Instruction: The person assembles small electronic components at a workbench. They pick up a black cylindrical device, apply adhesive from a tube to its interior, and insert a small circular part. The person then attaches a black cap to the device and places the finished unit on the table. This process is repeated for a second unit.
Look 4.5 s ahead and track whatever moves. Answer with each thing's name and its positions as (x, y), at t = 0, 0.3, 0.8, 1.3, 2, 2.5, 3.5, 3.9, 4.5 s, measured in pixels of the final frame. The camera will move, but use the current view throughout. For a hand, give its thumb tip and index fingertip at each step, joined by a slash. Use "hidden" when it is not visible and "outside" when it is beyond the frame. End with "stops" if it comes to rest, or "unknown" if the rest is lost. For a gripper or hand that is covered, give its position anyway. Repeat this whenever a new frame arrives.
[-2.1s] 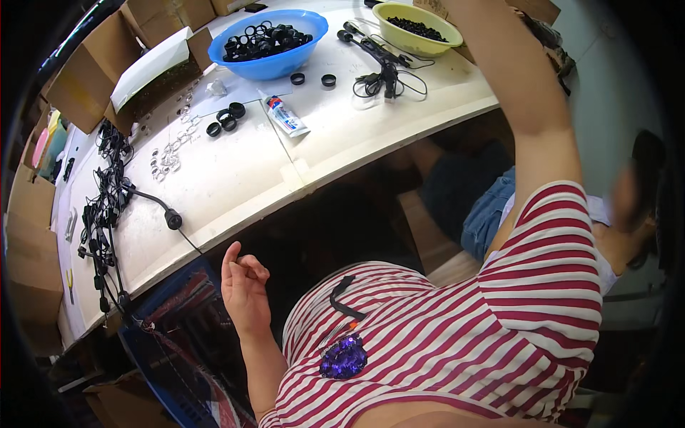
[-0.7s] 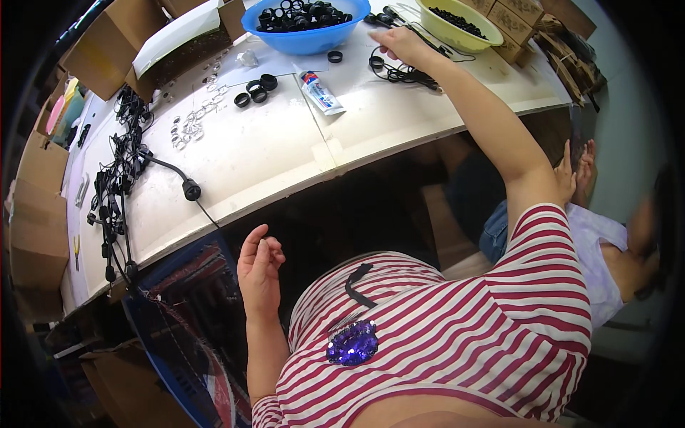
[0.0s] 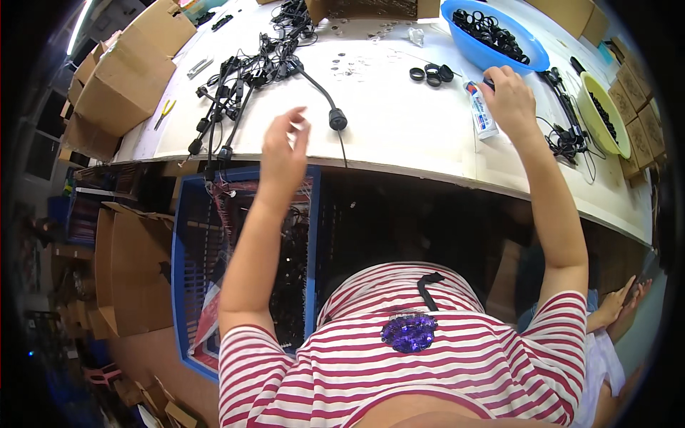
black gooseneck lamp with cord: (238, 120) (238, 120) (238, 120) (238, 120) (241, 103) (170, 57) (354, 163) (379, 219) (334, 211)
left hand: (307, 129)/(303, 111) (214, 107)/(203, 101) (213, 112)/(207, 112) (207, 102)/(202, 97) (236, 116)/(230, 107) (177, 65)/(180, 63) (313, 190)/(317, 176) (305, 173)/(333, 157) (268, 198)/(295, 162)
right hand: (483, 86)/(489, 77) (414, 109)/(411, 98) (407, 118)/(403, 115) (408, 115)/(405, 113) (408, 116)/(404, 114) (408, 115)/(405, 111) (391, 218)/(401, 210) (397, 255)/(404, 247) (406, 244)/(405, 241)

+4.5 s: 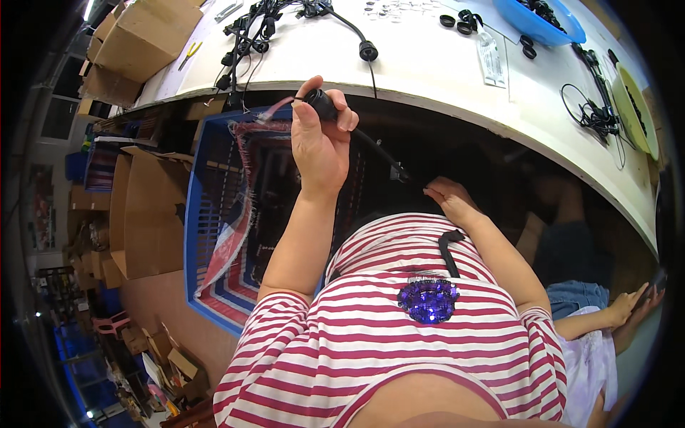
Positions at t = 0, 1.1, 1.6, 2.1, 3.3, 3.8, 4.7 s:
black gooseneck lamp with cord: (359, 136) (431, 173) (462, 171) (458, 191) (467, 177) (472, 171) (462, 186)
left hand: (290, 108)/(321, 80) (441, 191)/(441, 152) (398, 140)/(404, 162) (412, 169)/(418, 175) (416, 160)/(419, 162) (423, 161)/(424, 161) (411, 167)/(413, 169)
right hand: (429, 193)/(428, 190) (427, 146)/(425, 148) (436, 165)/(440, 158) (442, 166)/(440, 166) (440, 172)/(437, 163) (450, 169)/(451, 157) (433, 176)/(429, 165)

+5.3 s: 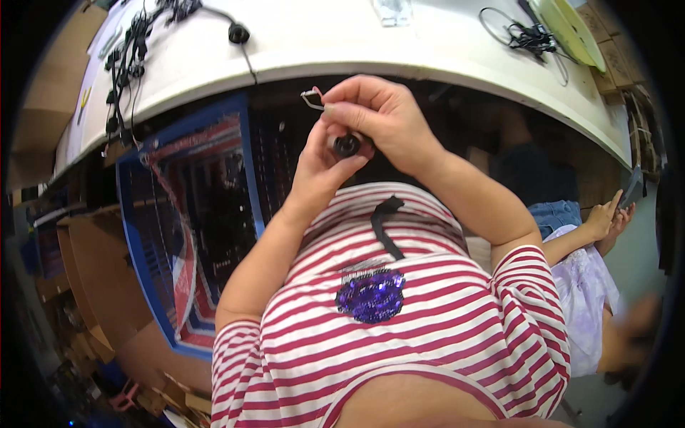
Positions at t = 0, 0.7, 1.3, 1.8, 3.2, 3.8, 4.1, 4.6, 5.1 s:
black gooseneck lamp with cord: (346, 146) (291, 111) (290, 145) (305, 125) (311, 140) (316, 143) (320, 138) (327, 133) (325, 142)
white adhesive tube: (392, 10) (392, 10) (391, 8) (345, 97) (365, 159) (369, 166) (372, 162) (437, 146) (419, 160)
left hand: (365, 161)/(347, 112) (301, 102)/(302, 105) (319, 146)/(311, 134) (346, 124)/(341, 115) (353, 144)/(346, 133) (359, 149)/(350, 137) (363, 141)/(356, 136) (362, 146)/(360, 130) (363, 152)/(365, 135)
right hand: (334, 107)/(326, 105) (348, 116)/(327, 107) outside (357, 80)/(355, 70) (348, 136)/(362, 133) (352, 139)/(369, 141) (357, 133)/(372, 135) (403, 111)/(406, 146) (375, 119)/(374, 161)

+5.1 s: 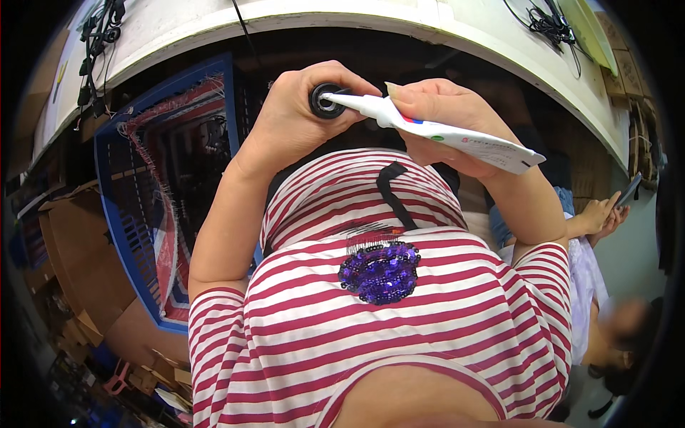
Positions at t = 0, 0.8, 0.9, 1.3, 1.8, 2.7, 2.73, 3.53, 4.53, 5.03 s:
black gooseneck lamp with cord: (326, 101) (327, 95) (325, 88) (331, 74) (303, 70) (346, 84) (348, 88) (332, 103) (350, 157) (350, 156)
white adhesive tube: (444, 133) (433, 130) (436, 128) outside outside stops
left hand: (370, 116)/(374, 97) (352, 109)/(369, 81) (358, 104)/(368, 73) (360, 96)/(355, 68) (328, 90)/(323, 32) (398, 98)/(385, 34) (399, 101)/(386, 38) (356, 119)/(356, 83) (367, 181)/(382, 163) (361, 179)/(377, 166)
right hand: (396, 79)/(388, 127) (379, 92)/(371, 119) (381, 87)/(374, 114) outside outside/(388, 10) (331, 151)/(335, 148) (330, 150)/(334, 148) (346, 127)/(341, 128) (356, 156)/(352, 156) (355, 161)/(351, 159)

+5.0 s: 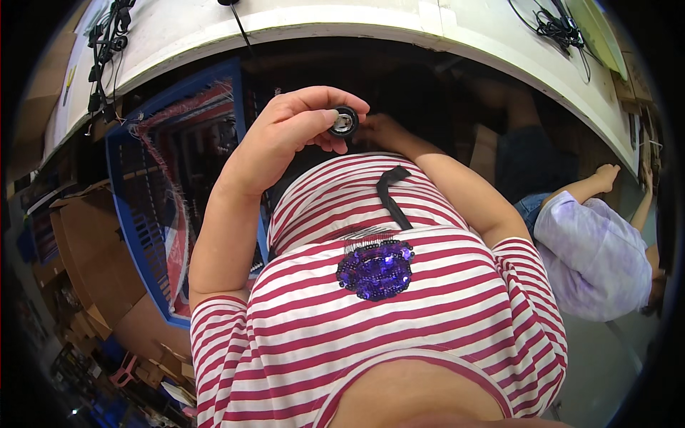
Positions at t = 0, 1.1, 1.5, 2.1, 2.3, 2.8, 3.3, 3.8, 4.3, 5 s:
black gooseneck lamp with cord: (342, 121) (341, 114) (333, 95) (325, 86) (329, 78) (230, 29) (271, 85) (261, 39) outside outside
left hand: (337, 115)/(359, 109) (341, 103)/(361, 100) (323, 79)/(351, 72) (304, 67)/(337, 61) (308, 61)/(339, 45) (215, 35)/(256, 15) (276, 97)/(288, 70) (254, 51)/(291, 35) (298, 4)/(318, 3) outside
right hand: (355, 136)/(352, 136) (356, 138)/(353, 135) (352, 129)/(350, 129) (347, 118)/(345, 119) (348, 116)/(346, 116) outside/(312, 1) outside outside outside outside

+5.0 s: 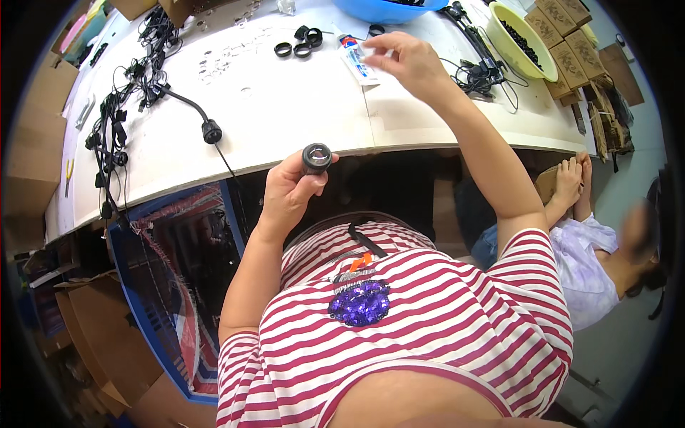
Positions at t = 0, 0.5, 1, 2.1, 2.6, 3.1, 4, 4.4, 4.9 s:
black gooseneck lamp with cord: (316, 159) (303, 156) (325, 149) (340, 169) (340, 166) (340, 162) stops
black ring cap: (381, 60) (384, 67) (370, 88) (349, 162) (346, 160) (347, 155) stops
small clear round lens: (317, 154) (303, 151) (326, 143) hidden hidden hidden hidden hidden hidden
left hand: (326, 172)/(333, 159) (312, 176)/(321, 156) (330, 168)/(336, 151) (346, 186)/(347, 171) (344, 187)/(347, 174) (343, 181)/(347, 173) (346, 178)/(352, 170) stops
right hand: (365, 67)/(363, 52) (386, 54)/(390, 63) (380, 104)/(367, 83) (357, 177)/(344, 148) (357, 179)/(332, 146) (354, 174)/(344, 141) (365, 167)/(342, 140) (361, 165)/(343, 139) (359, 169)/(352, 137)

